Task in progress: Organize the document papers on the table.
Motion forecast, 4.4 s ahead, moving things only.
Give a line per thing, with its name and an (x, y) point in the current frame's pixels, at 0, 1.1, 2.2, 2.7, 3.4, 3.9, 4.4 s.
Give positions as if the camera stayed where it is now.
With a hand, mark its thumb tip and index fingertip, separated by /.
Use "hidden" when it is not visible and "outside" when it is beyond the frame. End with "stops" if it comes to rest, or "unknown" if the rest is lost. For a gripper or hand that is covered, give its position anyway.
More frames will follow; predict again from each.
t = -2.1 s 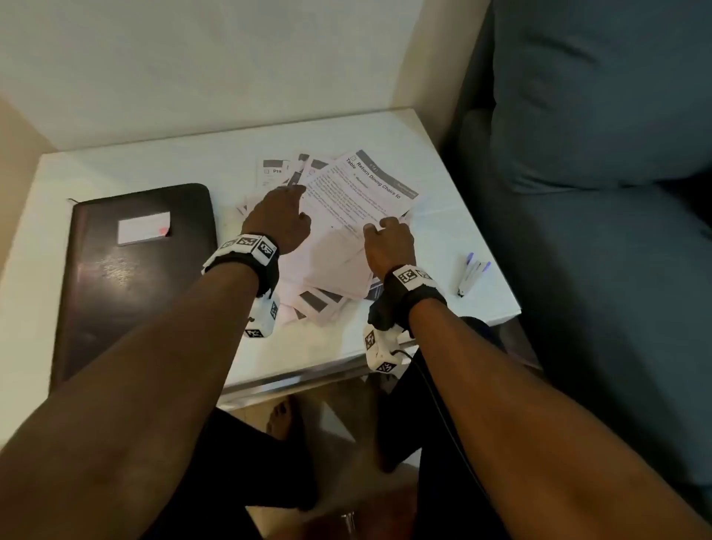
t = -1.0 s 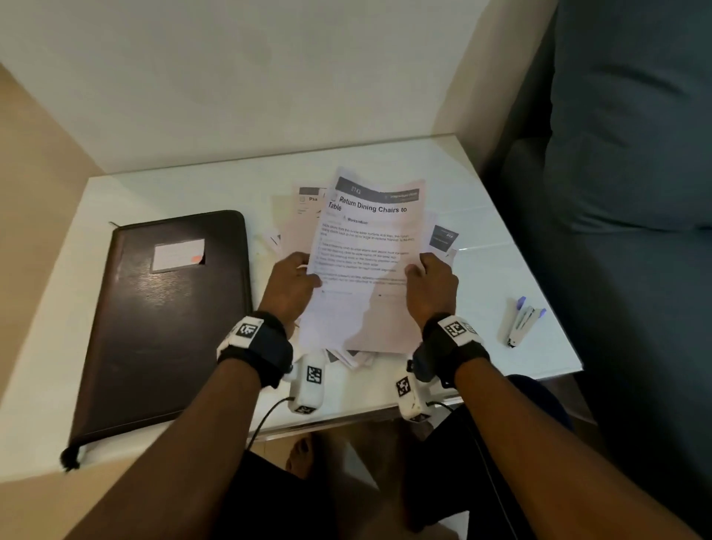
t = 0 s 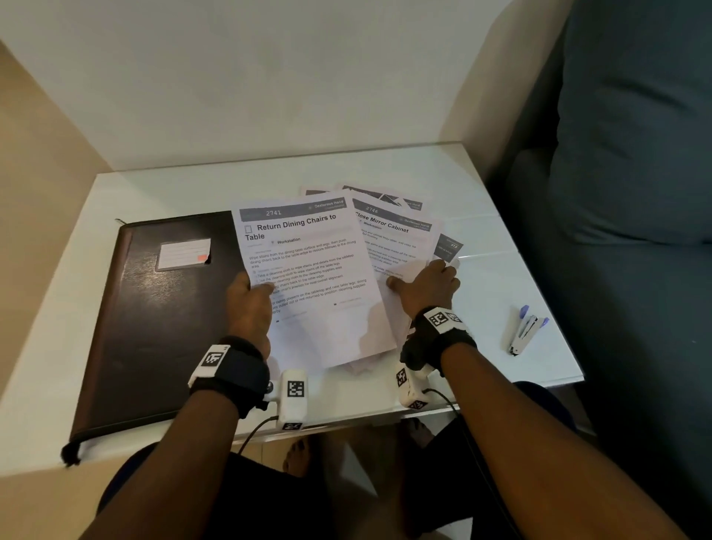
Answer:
paper stack headed Return Dining Chairs to Table: (314, 281) (340, 301) (343, 327) (327, 320) (327, 323) (338, 313) (313, 307)
Mirror Cabinet printed sheet: (389, 251) (422, 268) hidden hidden hidden hidden hidden
Clean Door Panel printed sheet: hidden hidden (408, 251) (393, 251) (404, 268) (409, 278) hidden
left hand: (272, 288)/(273, 272) (293, 299)/(297, 282) (296, 320)/(289, 301) (281, 315)/(279, 293) (278, 315)/(278, 294) (290, 308)/(292, 287) (271, 307)/(257, 282)
right hand: (389, 278)/(434, 268) (453, 278)/(436, 262) (398, 306)/(387, 297) (401, 263)/(438, 264) (433, 269)/(435, 269) (423, 294)/(412, 286) (378, 292)/(369, 286)

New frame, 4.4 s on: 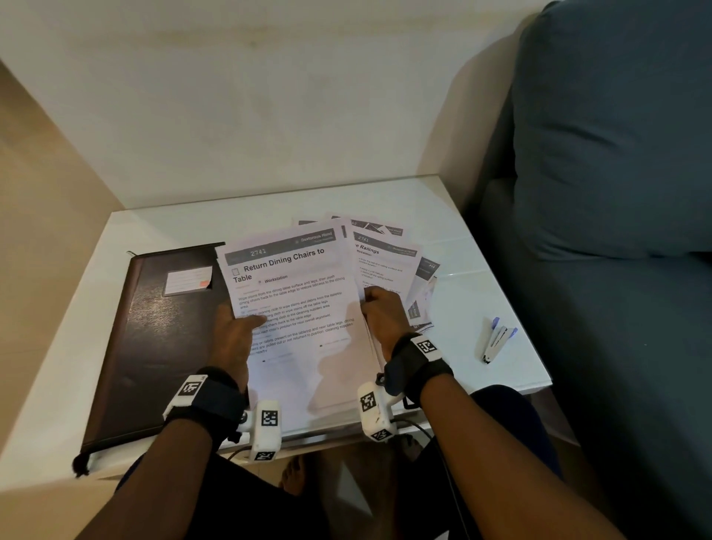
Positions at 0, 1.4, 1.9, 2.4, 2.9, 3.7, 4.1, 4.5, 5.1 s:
paper stack headed Return Dining Chairs to Table: (303, 323) (287, 326) (313, 328) (312, 335) (291, 335) (296, 320) (300, 313) (295, 315) (293, 280)
Wipe Railings printed sheet: (385, 273) (397, 288) (372, 298) hidden hidden hidden hidden hidden hidden
Mirror Cleaning printed sheet: hidden (389, 273) (389, 273) (389, 273) (373, 286) (377, 287) (365, 282) hidden hidden
left hand: (265, 323)/(253, 302) (244, 325)/(241, 303) (271, 324)/(271, 304) (270, 324)/(259, 308) (252, 322)/(251, 303) (255, 320)/(250, 297) (259, 313)/(255, 296) (257, 316)/(248, 292) (256, 296)/(236, 272)
right hand: (360, 308)/(352, 303) (438, 298)/(431, 292) (375, 318)/(365, 313) (361, 315)/(351, 310) (389, 288)/(416, 288) (398, 296)/(389, 287) (371, 309)/(362, 299) (344, 311)/(341, 295) (344, 303)/(339, 283)

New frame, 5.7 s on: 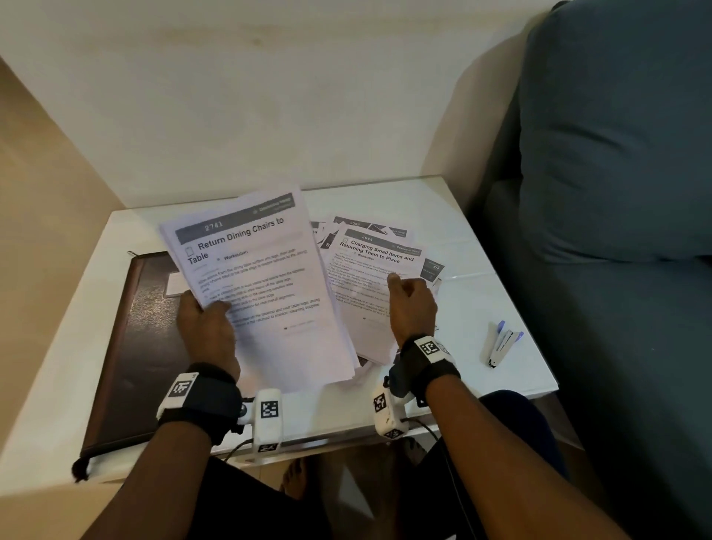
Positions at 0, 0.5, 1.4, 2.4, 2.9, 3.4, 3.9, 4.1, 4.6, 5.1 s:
paper stack headed Return Dining Chairs to Table: (261, 292) (273, 317) (275, 310) (285, 308) (305, 311) (306, 311) (303, 319) (297, 330) (292, 338) (287, 304)
Charging Small Items printed sheet: (367, 289) (371, 296) (373, 293) (343, 266) (359, 271) hidden hidden hidden hidden hidden
Charging Small Items printed sheet: hidden hidden hidden (384, 273) (384, 273) (384, 273) (384, 273) (384, 273) (372, 291) (379, 288)
left hand: (227, 306)/(219, 289) (238, 332)/(239, 317) (240, 324)/(240, 312) (249, 322)/(249, 314) (263, 323)/(265, 309) (263, 322)/(263, 310) (266, 327)/(264, 306) (255, 332)/(254, 315) (249, 334)/(245, 318) (249, 320)/(245, 298)
right hand: (392, 276)/(396, 286) (387, 308)/(420, 299) (408, 306)/(403, 298) (353, 306)/(346, 299) (365, 311)/(359, 310) (350, 306)/(344, 300) (349, 310)/(341, 304) (361, 309)/(357, 311) (391, 318)/(420, 310) (416, 308)/(407, 294)

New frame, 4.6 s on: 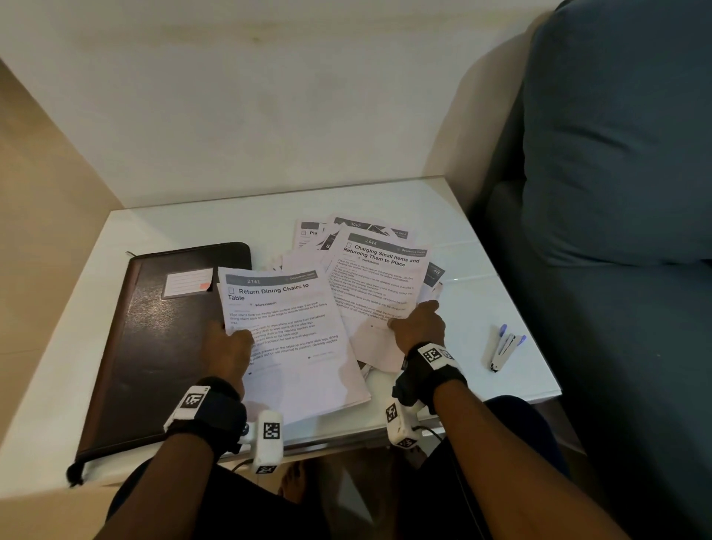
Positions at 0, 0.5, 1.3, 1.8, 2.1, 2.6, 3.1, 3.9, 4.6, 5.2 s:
paper stack headed Return Dining Chairs to Table: (291, 341) (287, 307) (285, 315) (298, 317) (269, 316) (256, 317) (257, 313) (280, 313) (271, 314) (248, 309)
Charging Small Items printed sheet: (373, 295) (380, 293) (348, 276) hidden hidden hidden hidden hidden hidden hidden
Curtain Tie-back printed sheet: hidden hidden (383, 283) (383, 283) (383, 283) (369, 292) (395, 294) (347, 276) hidden hidden
Mouthwash Refill printed sheet: hidden hidden hidden hidden hidden hidden (379, 277) (379, 277) (379, 277) (367, 293)
left hand: (248, 337)/(243, 321) (248, 323)/(243, 300) (242, 324)/(235, 307) (255, 328)/(250, 304) (232, 326)/(221, 301) (223, 327)/(210, 307) (220, 327)/(208, 308) (241, 329)/(239, 317) (237, 321)/(234, 311) (221, 317)/(216, 309)
right hand: (392, 321)/(421, 312) (417, 311)/(408, 297) (361, 320)/(352, 302) (355, 324)/(343, 310) (389, 291)/(390, 295) (382, 311)/(421, 303) (436, 308)/(433, 299) (348, 306)/(339, 298) (334, 302)/(327, 301) (386, 297)/(423, 295)

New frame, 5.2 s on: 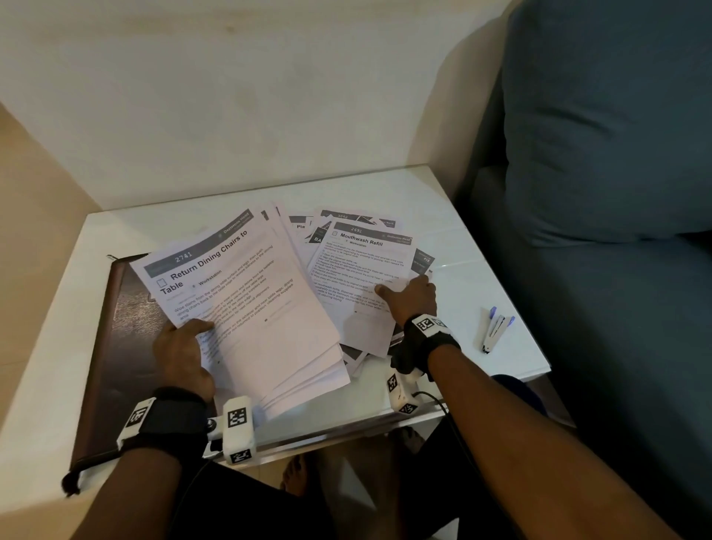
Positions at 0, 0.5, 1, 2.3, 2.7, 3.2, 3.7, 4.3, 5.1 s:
paper stack headed Return Dining Chairs to Table: (239, 306) (250, 304) (262, 302) (270, 245) (286, 260) (296, 257) (167, 295) (270, 315) (247, 304)
Mouthwash Refill printed sheet: (358, 284) (363, 292) (345, 275) hidden hidden hidden hidden hidden hidden
WS 18 sign sheet: hidden hidden (389, 274) (389, 274) (389, 274) (389, 274) (355, 286) (400, 258) (369, 244)
loose pile of printed sheets: (314, 234) (314, 234) (314, 234) (314, 234) (314, 234) (314, 234) (335, 295) (354, 252) (406, 295)
right hand: (377, 286)/(413, 282) (381, 304)/(416, 286) (360, 284)/(359, 296) (335, 291)/(330, 269) (337, 297)/(336, 282) (337, 297)/(339, 281) (300, 364)/(299, 318) (358, 321)/(355, 302) (375, 296)/(365, 277)

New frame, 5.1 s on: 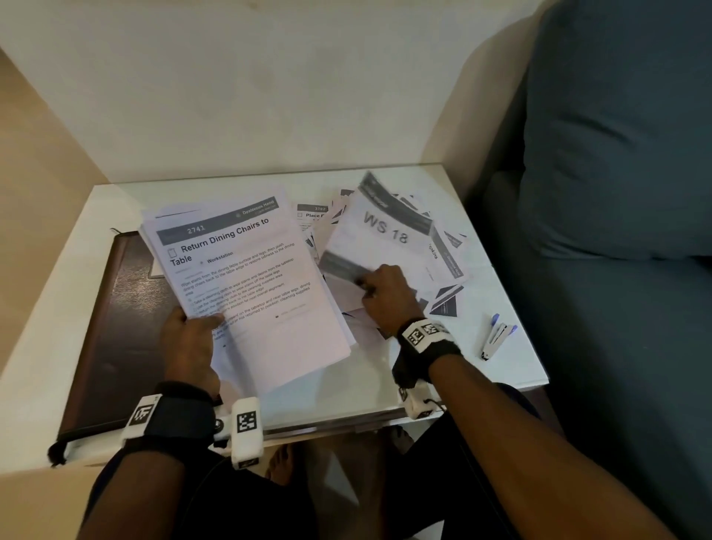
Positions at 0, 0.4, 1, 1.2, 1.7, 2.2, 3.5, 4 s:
paper stack headed Return Dining Chairs to Table: (247, 289) (229, 281) (250, 292) (251, 288) (241, 285) (235, 281) (245, 296) (239, 288)
WS 18 sign sheet: (376, 239) (325, 295) (337, 304) stops
Organize Napkins printed sheet: (434, 262) (434, 262) (397, 253) (398, 256) (426, 256) (400, 218) (340, 300) (340, 300)
Wipe the Coffee Table printed sheet: hidden hidden hidden hidden (379, 228) (379, 228) (402, 256) (432, 216)
left hand: (222, 318)/(214, 301) (206, 312)/(198, 298) (226, 311)/(217, 298) (227, 311)/(216, 296) (216, 311)/(206, 296) (211, 307)/(201, 293) (220, 316)/(215, 299) (216, 314)/(213, 299)
right hand: (377, 293)/(369, 272) (313, 366)/(306, 351) (433, 275)/(469, 265) (442, 275)/(458, 267) (477, 235)/(480, 235) (492, 221)/(495, 219) (409, 269)/(449, 263) (454, 235)/(461, 224)

